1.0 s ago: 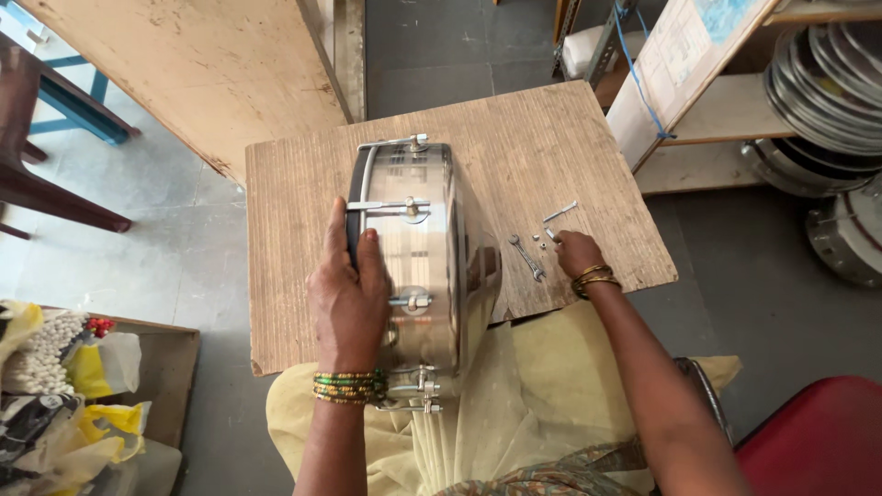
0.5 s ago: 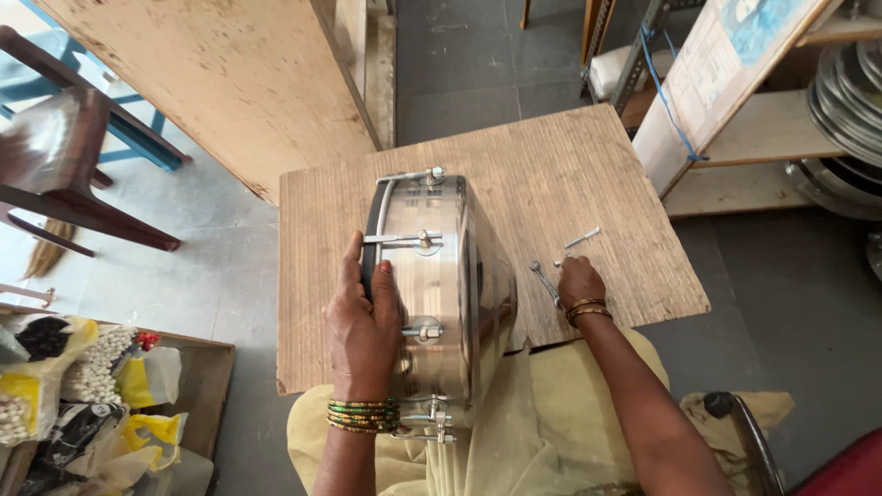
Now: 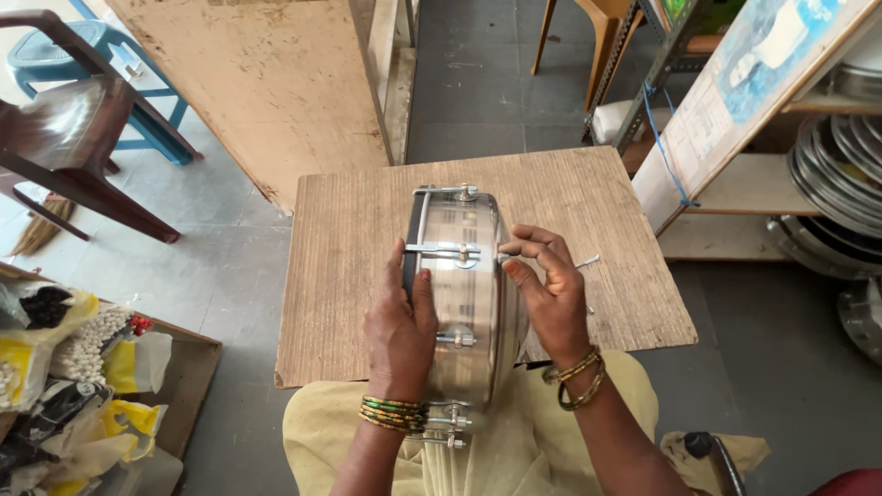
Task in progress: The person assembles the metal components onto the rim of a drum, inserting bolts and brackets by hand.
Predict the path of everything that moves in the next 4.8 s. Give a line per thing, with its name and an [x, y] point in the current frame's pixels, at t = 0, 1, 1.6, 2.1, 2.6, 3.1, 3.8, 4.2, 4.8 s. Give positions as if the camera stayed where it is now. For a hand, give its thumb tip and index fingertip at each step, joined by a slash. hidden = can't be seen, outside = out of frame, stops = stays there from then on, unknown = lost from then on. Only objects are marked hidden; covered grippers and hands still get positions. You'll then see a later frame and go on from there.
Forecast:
small metal nut: [503, 258] [484, 267] [486, 267] [479, 261] [476, 256] [480, 264] [480, 266] stops
right hand: [505, 264]/[504, 248] [485, 270]/[489, 256] [485, 272]/[488, 258] [481, 258]/[483, 253] [474, 266]/[483, 251] [479, 256]/[486, 252] [477, 259]/[485, 251] [475, 261]/[482, 254] [473, 263]/[481, 258]

